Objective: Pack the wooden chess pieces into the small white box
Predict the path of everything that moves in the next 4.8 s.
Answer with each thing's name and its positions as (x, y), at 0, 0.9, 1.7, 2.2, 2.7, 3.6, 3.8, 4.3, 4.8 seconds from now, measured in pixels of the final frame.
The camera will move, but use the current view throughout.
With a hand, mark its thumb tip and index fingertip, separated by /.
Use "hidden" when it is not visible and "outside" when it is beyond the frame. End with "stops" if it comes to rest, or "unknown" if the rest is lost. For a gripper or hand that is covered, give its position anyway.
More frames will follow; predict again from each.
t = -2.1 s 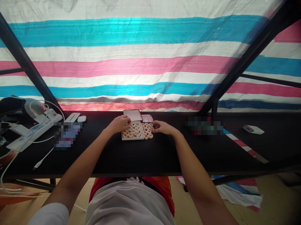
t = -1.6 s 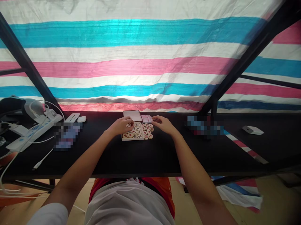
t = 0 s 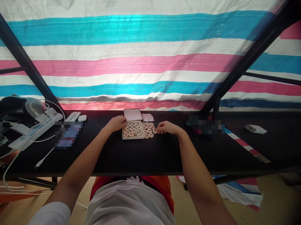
left hand: (126, 122)/(126, 124) (128, 127)/(126, 126) (143, 131)/(145, 128) (128, 124)/(127, 125) (128, 128)/(126, 127) (139, 130)/(140, 126) (143, 132)/(144, 129) (136, 128)/(135, 128) (130, 126)/(129, 127)
right hand: (154, 131)/(158, 131) (156, 122)/(155, 120) (142, 130)/(143, 130) (158, 135)/(160, 135) (154, 134)/(160, 134) (148, 123)/(148, 125) (142, 129)/(143, 131) (154, 118)/(155, 120) (156, 122)/(158, 124)

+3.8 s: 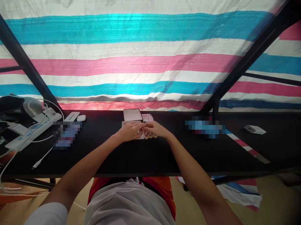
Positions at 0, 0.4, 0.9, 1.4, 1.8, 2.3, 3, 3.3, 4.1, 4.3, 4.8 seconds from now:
round wooden chess piece: hidden (154, 118) (156, 124) stops
round wooden chess piece: hidden hidden hidden hidden hidden hidden hidden (141, 125) (161, 127) (158, 128) (157, 128)
left hand: (143, 132)/(144, 129) (136, 128)/(135, 128) (130, 126)/(129, 127) (130, 127)/(129, 128) (130, 127)/(129, 128) (128, 131)/(128, 131) (136, 132)/(132, 131) (140, 130)/(141, 126) (133, 137)/(132, 135) stops
right hand: (142, 129)/(143, 131) (154, 118)/(155, 120) (156, 122)/(158, 124) (156, 123)/(157, 124) (156, 123)/(156, 124) (156, 123)/(156, 124) (156, 121)/(155, 121) (143, 126)/(143, 127) (161, 126)/(162, 127) (158, 127)/(160, 127) (157, 126)/(158, 127)

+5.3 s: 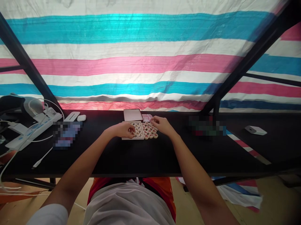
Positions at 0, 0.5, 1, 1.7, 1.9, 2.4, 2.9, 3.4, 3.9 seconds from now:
round wooden chess piece: hidden (142, 128) (162, 121) (159, 131) stops
left hand: (132, 137)/(133, 134) (141, 131)/(139, 130) (132, 131)/(129, 131) (128, 138)/(129, 135) (127, 135)/(130, 132) (143, 132)/(147, 127) (127, 130)/(128, 130) (129, 134)/(128, 136) (130, 135)/(129, 136)
right hand: (152, 122)/(151, 123) (141, 129)/(141, 130) (162, 121)/(164, 121) (156, 132)/(162, 134) (155, 128)/(162, 132) (141, 131)/(143, 135) (164, 132)/(166, 140) (163, 135)/(162, 137) (164, 137)/(163, 137)

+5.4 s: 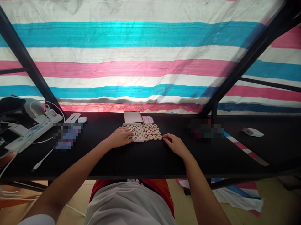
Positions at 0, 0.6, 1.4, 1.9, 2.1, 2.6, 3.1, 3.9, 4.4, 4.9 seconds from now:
left hand: (133, 140)/(132, 137) (134, 139)/(133, 139) (118, 123)/(116, 125) (125, 125)/(126, 123) (128, 130)/(129, 128) stops
right hand: (165, 138)/(162, 138) (161, 123)/(160, 123) stops

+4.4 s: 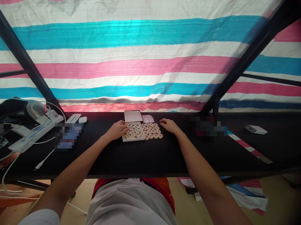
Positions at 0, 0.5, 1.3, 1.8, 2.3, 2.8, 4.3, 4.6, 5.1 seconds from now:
left hand: (129, 128)/(129, 129) (128, 130)/(129, 129) (128, 129)/(128, 130) (129, 130)/(128, 128) (129, 131)/(129, 129) (129, 130)/(129, 129) (116, 124)/(116, 124) (118, 127)/(120, 120) (118, 126)/(118, 124)

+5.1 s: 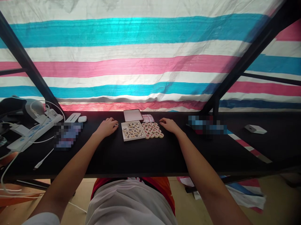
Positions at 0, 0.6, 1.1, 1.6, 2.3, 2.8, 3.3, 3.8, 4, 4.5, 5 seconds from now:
left hand: (118, 126)/(118, 124) (124, 129)/(125, 128) (128, 129)/(129, 124) (133, 132)/(133, 127) (133, 132)/(134, 126) (132, 131)/(132, 128) (133, 132)/(132, 131) (129, 127)/(131, 126) (119, 122)/(121, 121) (117, 129)/(117, 127) (118, 125)/(118, 121)
right hand: (161, 123)/(159, 122) (161, 123)/(160, 123) (146, 123)/(144, 119) (146, 122)/(142, 119) (151, 119)/(149, 118) (152, 119)/(149, 118) stops

